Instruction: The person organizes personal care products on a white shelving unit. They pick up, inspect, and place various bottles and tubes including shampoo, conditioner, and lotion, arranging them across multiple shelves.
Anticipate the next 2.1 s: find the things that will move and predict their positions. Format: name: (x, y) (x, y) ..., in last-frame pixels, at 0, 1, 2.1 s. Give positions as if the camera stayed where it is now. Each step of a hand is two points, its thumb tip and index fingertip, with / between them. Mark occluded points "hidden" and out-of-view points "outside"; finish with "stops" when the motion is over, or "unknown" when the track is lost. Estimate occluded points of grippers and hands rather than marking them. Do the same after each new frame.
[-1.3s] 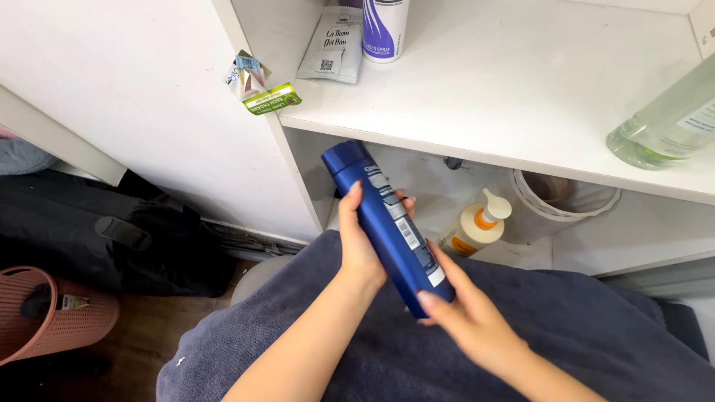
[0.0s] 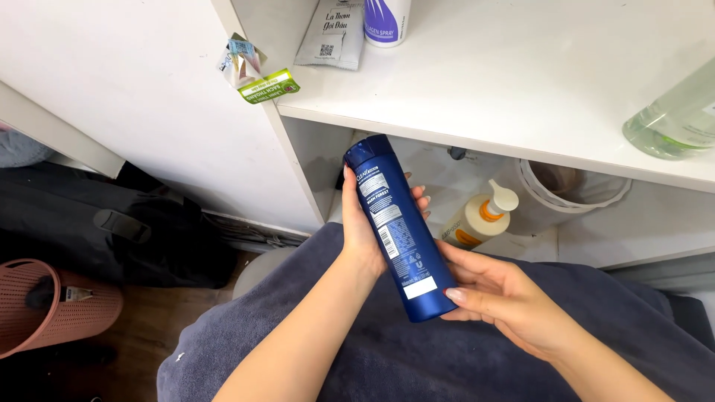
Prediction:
dark blue shampoo bottle: (399, 228) (393, 228) (455, 228)
left hand: (340, 169)/(405, 173) (333, 170)/(401, 170) (465, 263)/(465, 210)
right hand: (453, 296)/(433, 251) (440, 309)/(428, 247) (500, 242)/(491, 203)

